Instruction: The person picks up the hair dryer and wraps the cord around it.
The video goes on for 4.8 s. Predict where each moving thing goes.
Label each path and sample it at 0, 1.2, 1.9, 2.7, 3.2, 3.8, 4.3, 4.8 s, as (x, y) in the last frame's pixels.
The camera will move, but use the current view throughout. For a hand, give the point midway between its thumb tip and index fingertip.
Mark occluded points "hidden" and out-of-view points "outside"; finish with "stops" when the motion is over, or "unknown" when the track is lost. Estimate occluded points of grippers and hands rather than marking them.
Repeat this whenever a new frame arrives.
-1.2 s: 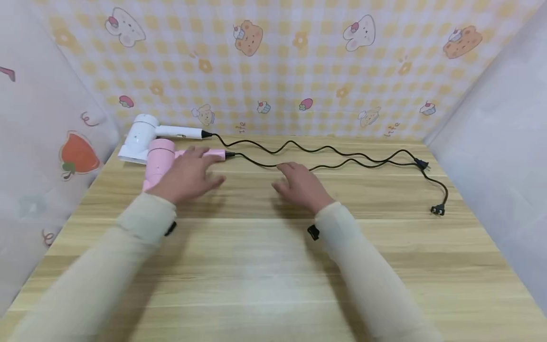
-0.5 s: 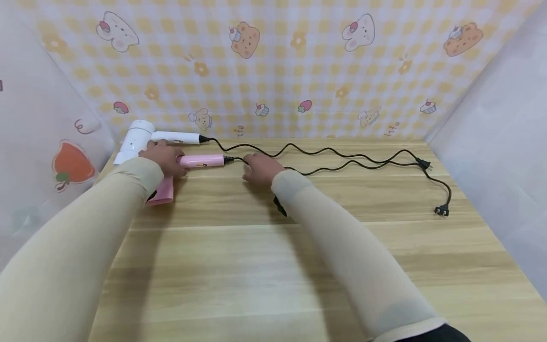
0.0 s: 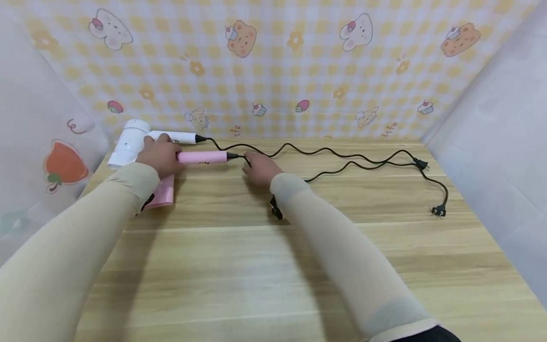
pink hair dryer with black cord: (181, 158) (225, 172) (230, 174) (233, 176) (236, 177) (234, 177) (235, 178) (238, 180)
left hand: (177, 160) (213, 174) (219, 177) (222, 177) (225, 178) stops
right hand: (239, 162) (313, 170) (294, 193) (289, 190) (300, 180) stops

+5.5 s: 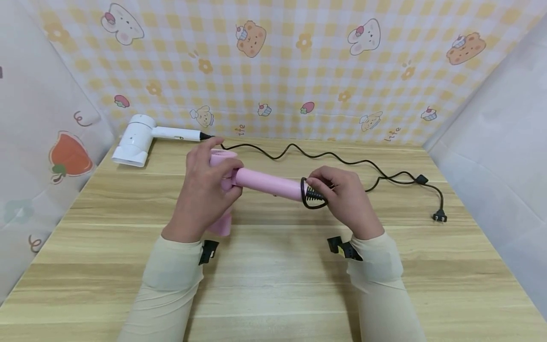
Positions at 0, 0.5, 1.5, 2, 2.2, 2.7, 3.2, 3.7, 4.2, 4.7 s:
left hand: (236, 179) (231, 174) (225, 173) (231, 175) (231, 176) (233, 176) (236, 177) (233, 176) (240, 179) (240, 178)
right hand: (305, 182) (304, 190) (290, 194) (303, 192) (305, 186) (307, 180) (311, 178) (315, 179) (309, 181) (314, 184)

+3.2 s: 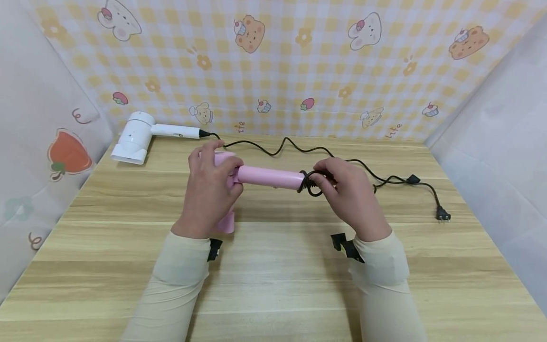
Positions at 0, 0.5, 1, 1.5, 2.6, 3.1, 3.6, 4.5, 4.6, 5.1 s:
right hand: (310, 175) (314, 176) (308, 178) (313, 182) (294, 191) (297, 193) (301, 188) (308, 176) (308, 175) (312, 172)

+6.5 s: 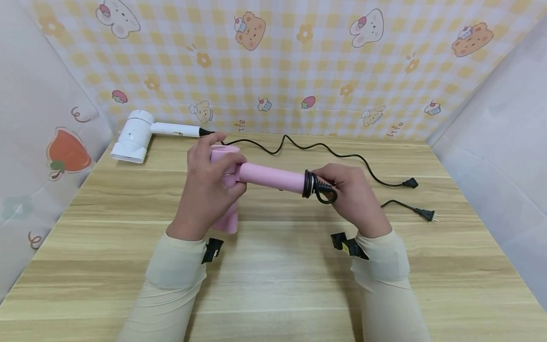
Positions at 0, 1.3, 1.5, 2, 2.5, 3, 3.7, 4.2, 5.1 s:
pink hair dryer with black cord: (247, 172) (238, 165) (237, 165) (237, 166) (240, 169) (244, 171) (247, 173) (249, 173) (242, 164)
left hand: (239, 173) (230, 166) (229, 166) (229, 166) (232, 169) (235, 169) (240, 170) (242, 173) (236, 167)
right hand: (311, 184) (295, 197) (298, 194) (301, 186) (307, 178) (310, 170) (311, 169) (314, 171) (301, 183)

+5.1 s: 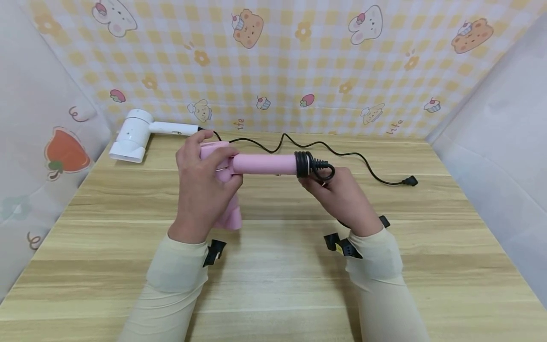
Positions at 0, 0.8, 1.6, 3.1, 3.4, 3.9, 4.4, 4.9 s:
right hand: (299, 182) (290, 199) (299, 183) (312, 168) (314, 166) (306, 171) (300, 184) (289, 192)

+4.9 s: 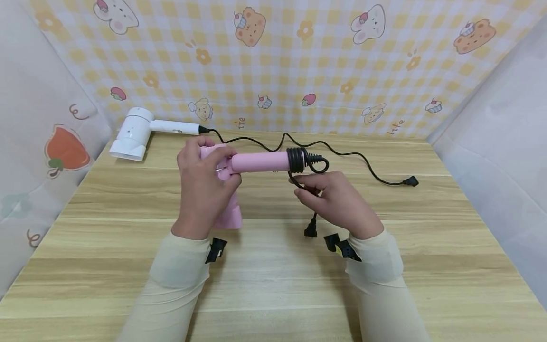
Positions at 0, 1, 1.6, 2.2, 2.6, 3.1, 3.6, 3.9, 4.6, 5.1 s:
pink hair dryer with black cord: (238, 163) (241, 166) (243, 168) (248, 171) (249, 172) (250, 173) (247, 167) (244, 163) (241, 167) (250, 172)
left hand: (231, 165) (231, 165) (234, 168) (240, 170) (241, 172) (244, 174) (242, 168) (238, 165) (234, 169) (242, 176)
right hand: (290, 192) (298, 182) (298, 179) (305, 173) (307, 171) (307, 175) (301, 180) (297, 185) (287, 198) (292, 201)

